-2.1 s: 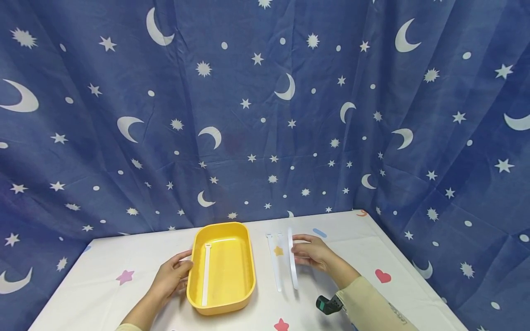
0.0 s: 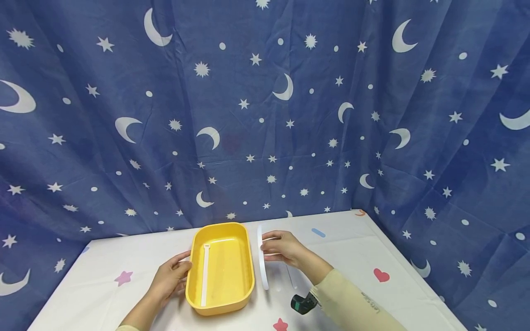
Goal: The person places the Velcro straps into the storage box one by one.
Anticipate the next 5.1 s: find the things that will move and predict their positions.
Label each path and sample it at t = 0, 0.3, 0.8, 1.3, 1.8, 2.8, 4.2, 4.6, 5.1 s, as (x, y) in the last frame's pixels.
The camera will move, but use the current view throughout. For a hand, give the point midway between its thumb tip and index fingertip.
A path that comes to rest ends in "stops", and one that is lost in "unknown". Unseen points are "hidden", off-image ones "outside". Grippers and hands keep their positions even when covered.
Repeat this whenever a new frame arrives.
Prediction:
white Velcro strap: (262, 257) (255, 259) (245, 262) (235, 263) (226, 268) (215, 273) stops
right hand: (260, 243) (254, 245) (244, 248) (235, 249) (226, 254) (215, 262) (214, 269) stops

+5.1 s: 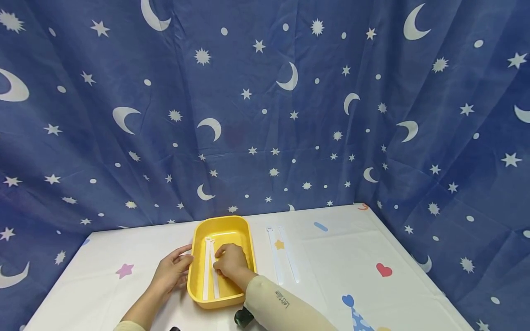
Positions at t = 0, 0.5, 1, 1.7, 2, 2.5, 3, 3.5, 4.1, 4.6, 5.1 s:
right hand: (216, 262) (215, 263) (213, 263) (222, 237) (249, 220) (277, 232) (286, 243) stops

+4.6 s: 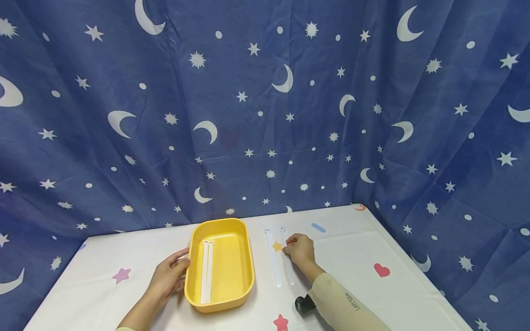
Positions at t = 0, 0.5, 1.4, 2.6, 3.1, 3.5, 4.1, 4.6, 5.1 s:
white Velcro strap: (285, 256) (285, 256) (286, 257) (278, 256) (270, 256) (261, 255) (235, 257) (223, 262) (219, 263)
right hand: (284, 247) (285, 247) (284, 244) (278, 243) (269, 241) (259, 240) (234, 243) (223, 249) (218, 250)

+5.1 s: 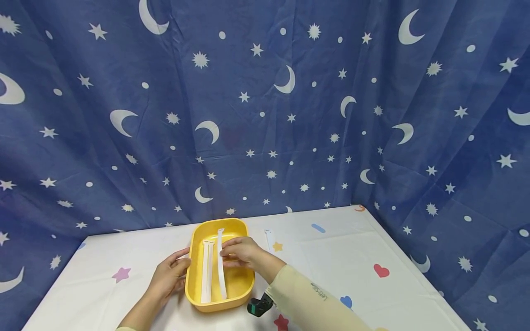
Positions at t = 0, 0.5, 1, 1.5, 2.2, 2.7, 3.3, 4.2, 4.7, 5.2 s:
white Velcro strap: (270, 246) (270, 246) (270, 246) (270, 246) (270, 246) (270, 246) (270, 246) (270, 246) (270, 246) (277, 256)
right hand: (219, 250) (215, 255) (214, 261) (215, 263) (217, 264) (218, 266) (217, 259) (265, 230) (272, 246) (271, 252)

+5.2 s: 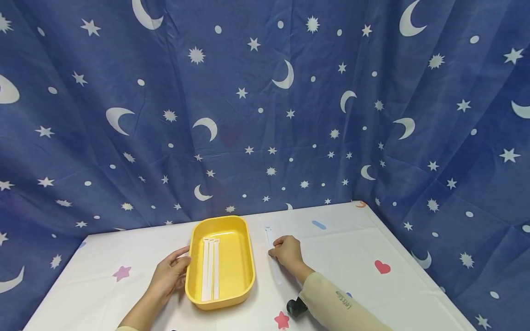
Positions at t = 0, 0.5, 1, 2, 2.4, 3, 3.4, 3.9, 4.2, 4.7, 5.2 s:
white Velcro strap: (272, 256) (273, 255) (273, 255) (272, 255) (272, 255) (271, 255) (273, 255) (274, 257) (273, 257) (268, 259) (259, 257)
right hand: (271, 249) (272, 250) (272, 250) (273, 249) (273, 248) (272, 247) (273, 246) (273, 246) (272, 243) (266, 242) (255, 241)

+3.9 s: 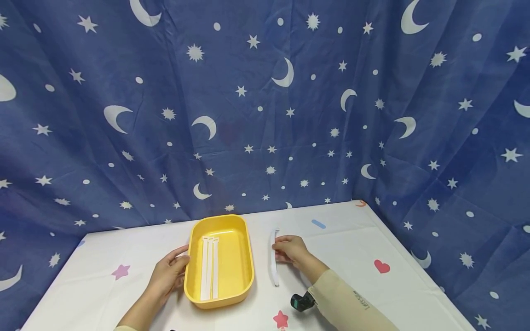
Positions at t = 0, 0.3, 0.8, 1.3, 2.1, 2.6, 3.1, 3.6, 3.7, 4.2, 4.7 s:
white Velcro strap: (273, 257) (272, 256) (267, 258) (259, 256) (243, 255) (234, 258) (224, 262) (222, 264) stops
right hand: (272, 245) (271, 243) (266, 241) (254, 240) (239, 241) (231, 245) (223, 248) (221, 251) (221, 253) (223, 261) (223, 262)

